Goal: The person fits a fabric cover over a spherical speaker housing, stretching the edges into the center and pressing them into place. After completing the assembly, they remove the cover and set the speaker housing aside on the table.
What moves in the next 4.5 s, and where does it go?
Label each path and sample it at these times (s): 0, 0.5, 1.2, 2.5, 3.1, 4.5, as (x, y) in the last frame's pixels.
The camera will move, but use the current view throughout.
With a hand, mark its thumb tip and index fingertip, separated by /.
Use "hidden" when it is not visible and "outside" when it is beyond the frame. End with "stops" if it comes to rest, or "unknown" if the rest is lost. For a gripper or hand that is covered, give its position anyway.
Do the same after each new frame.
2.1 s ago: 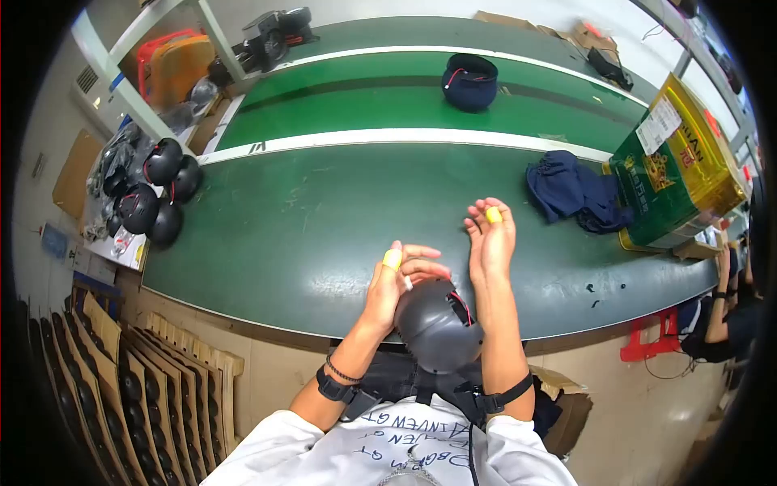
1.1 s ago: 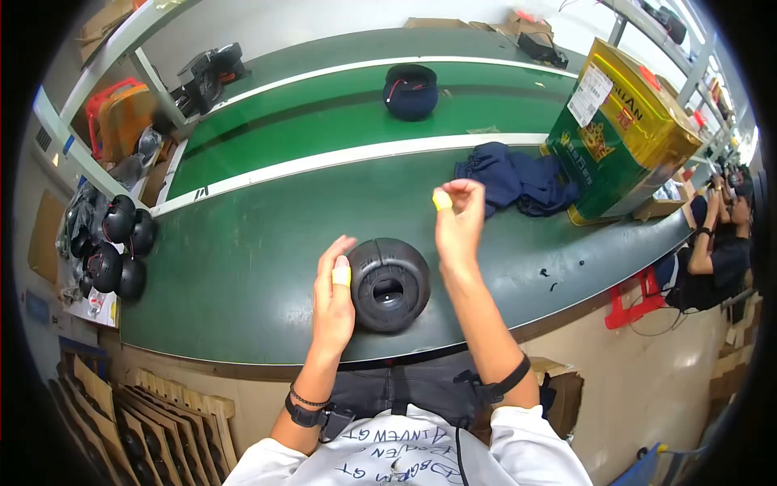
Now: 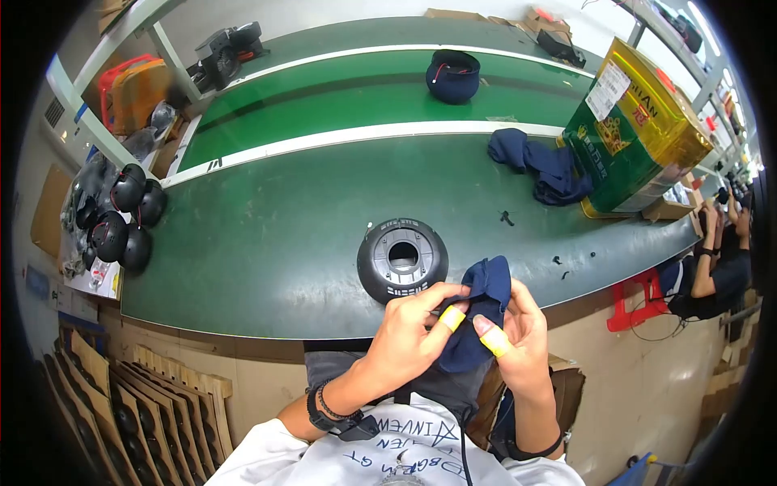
navy fabric cover: (480, 310) (452, 311) (438, 382) (413, 394) (443, 372) (417, 398)
left hand: (463, 308)/(463, 283) (409, 300)/(427, 297) (392, 312)/(413, 321) (374, 427)/(370, 414) (408, 310)/(405, 224) (386, 403)/(394, 397)
right hand: (474, 324)/(486, 273) (465, 329)/(484, 285) (492, 372)/(466, 375) (462, 424)/(461, 416) (442, 412)/(458, 394) (458, 436)/(436, 426)

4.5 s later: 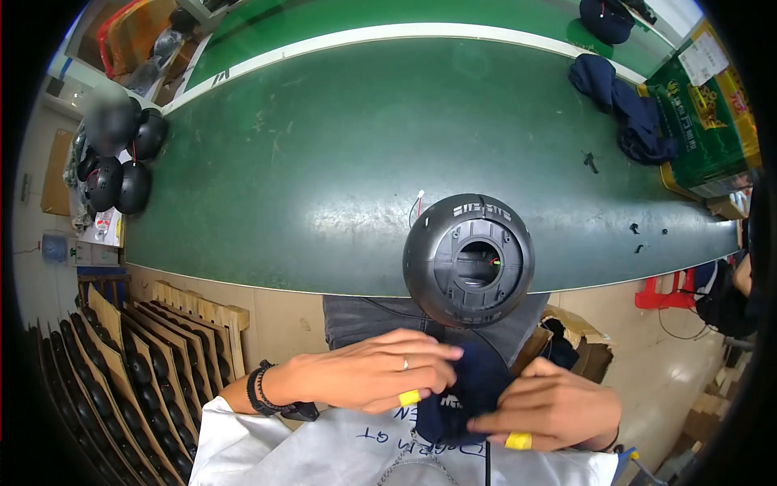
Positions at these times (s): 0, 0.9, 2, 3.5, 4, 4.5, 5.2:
black spherical speaker housing: (467, 260) (466, 272) (466, 275) (470, 261) (469, 250) (469, 226) (473, 234)
navy fabric cover: (464, 391) (461, 351) (448, 350) (461, 293) (466, 211) (463, 174) (467, 201)
left hand: (424, 394)/(436, 388) (418, 368)/(422, 359) (397, 351)/(414, 336) (434, 320)/(409, 298) (422, 281)/(396, 271) (419, 235)/(398, 250) (421, 265)/(387, 257)
right hand: (505, 445)/(483, 431) (492, 384)/(493, 372) (501, 369)/(488, 351) (495, 327)/(533, 301) (520, 299)/(539, 286) (531, 251)/(518, 258) (520, 278)/(519, 268)

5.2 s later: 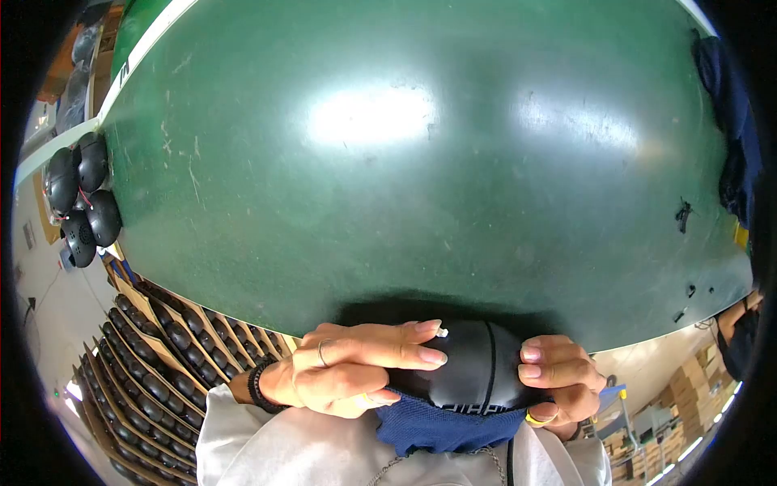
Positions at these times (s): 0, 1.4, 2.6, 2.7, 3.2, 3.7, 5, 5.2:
black spherical speaker housing: (471, 371) (461, 351) (433, 420) (443, 370) (426, 456) (425, 464) (441, 477) (454, 431)
navy fabric cover: (447, 428) (478, 324) (590, 389) (614, 342) (613, 412) (613, 412) (613, 412) (623, 329)
left hand: (397, 399)/(358, 382) (397, 311)/(400, 293) (413, 432)/(407, 424) (429, 390)/(437, 370) (417, 464)/(432, 432) (227, 441)/(310, 468) (405, 484)/(325, 451) (464, 420)/(441, 448)
right hand: (507, 429)/(521, 392) (545, 332)/(553, 332) (661, 385)/(658, 373) (680, 343)/(685, 325) (442, 468)/(462, 464) (496, 453)/(578, 434) (659, 403)/(699, 375) (663, 321)/(696, 289)

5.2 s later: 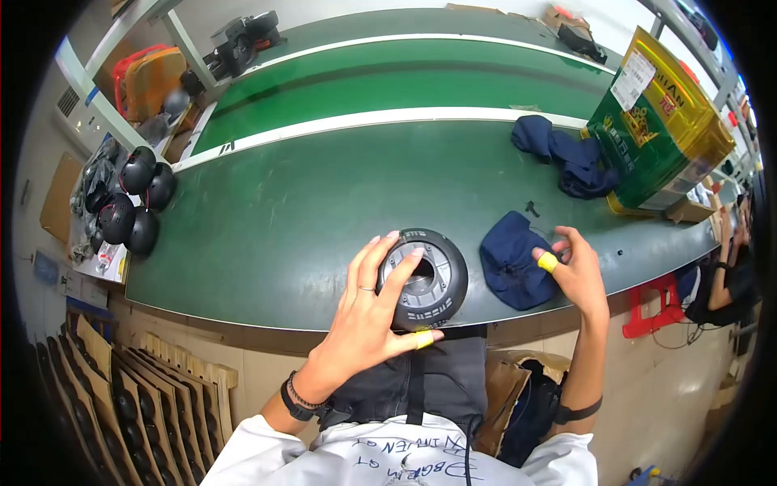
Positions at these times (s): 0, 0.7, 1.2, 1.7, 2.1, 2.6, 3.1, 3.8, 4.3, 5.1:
black spherical speaker housing: (420, 278) (417, 306) (417, 306) (417, 306) (417, 306) (417, 306) (417, 304) (422, 280) (423, 270) (425, 279)
navy fabric cover: (518, 260) (471, 414) (421, 385) (414, 383) (410, 382) (407, 380) (409, 362) (418, 307) (422, 286) (422, 291)
left hand: (434, 333)/(410, 246) (425, 436)/(460, 399) (372, 410)/(381, 403) (368, 391)/(375, 381) (374, 389)/(384, 378) (375, 376)/(377, 361) (387, 347)/(372, 330) (377, 277)/(374, 282) (384, 270)/(373, 270) (388, 276)/(384, 276)
right hand: (546, 247)/(564, 228) (498, 440)/(493, 434) (469, 417)/(459, 400) (467, 414)/(449, 402) (451, 387)/(439, 372) (437, 377)/(443, 358) (438, 350)/(461, 338) (464, 298)/(484, 305) (464, 267)/(478, 280) (461, 262)/(470, 274)

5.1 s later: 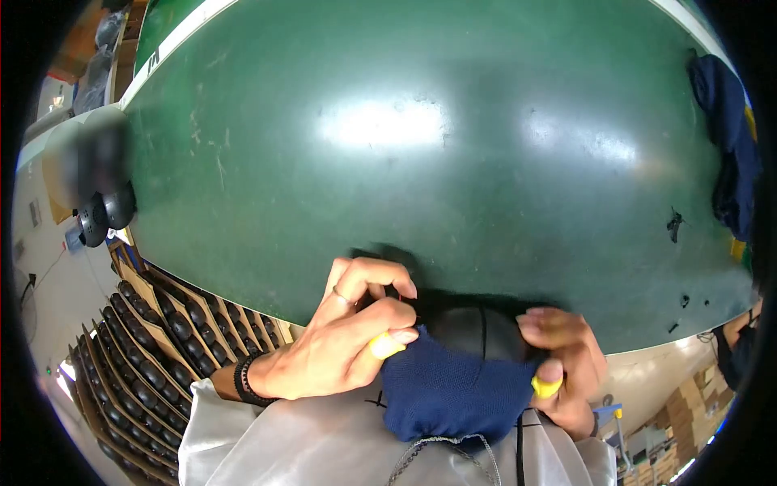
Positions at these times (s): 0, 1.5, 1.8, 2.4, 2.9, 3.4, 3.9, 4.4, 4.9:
black spherical speaker housing: (471, 358) (451, 413) (449, 426) (453, 401) (428, 438) (448, 412) (438, 305) (438, 329) outside
navy fabric cover: (458, 391) (443, 434) (442, 443) (454, 414) (423, 446) (447, 414) (449, 318) (442, 318) outside
left hand: (414, 329)/(407, 328) (370, 449)/(400, 411) (407, 449)/(424, 422) (418, 421)/(399, 397) (407, 462)/(374, 414) (308, 404)/(289, 347) (321, 275)/(282, 185) (359, 317)/(380, 217) (90, 262)/(66, 257)
right hand: (533, 366)/(541, 355) (522, 462)/(521, 393) (465, 463)/(495, 422) (471, 433)/(480, 384) (464, 484)/(509, 420) (575, 438)/(612, 403) (570, 299)/(607, 310) (548, 349)/(576, 270) unknown

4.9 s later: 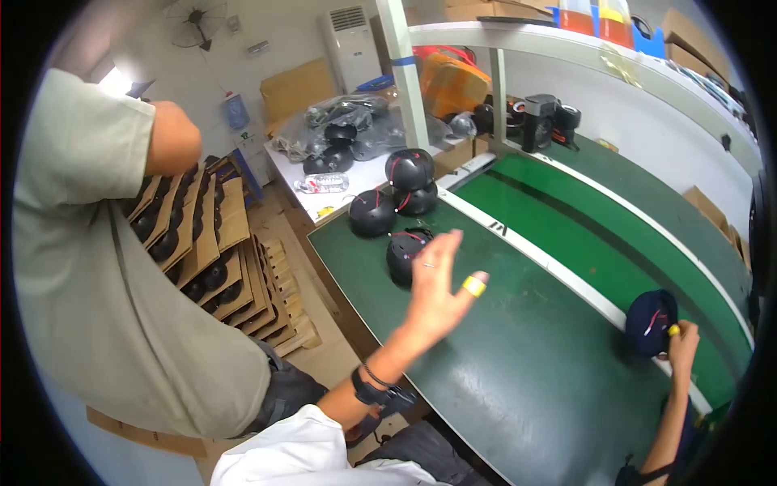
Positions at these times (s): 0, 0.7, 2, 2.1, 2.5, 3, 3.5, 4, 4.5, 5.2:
black spherical speaker housing: (652, 323) (679, 277) stops
navy fabric cover: (649, 327) (676, 284) stops
black spherical speaker housing: (409, 256) (499, 317) (564, 458) (566, 458) (569, 463) (577, 464) stops
navy fabric cover: (676, 413) (676, 413) (676, 413) (676, 413) (678, 408) outside outside outside outside outside
left hand: (482, 278)/(455, 233) (488, 303)/(500, 296) outside/(570, 427) outside/(577, 430) outside/(577, 435) outside/(625, 476) outside (545, 470)/(551, 465) (539, 474)/(552, 471) (535, 471)/outside
right hand: (677, 329)/(680, 325) (604, 357)/(641, 318) outside/(622, 445) (620, 468)/(652, 443) (679, 402)/(694, 398) outside outside outside outside outside

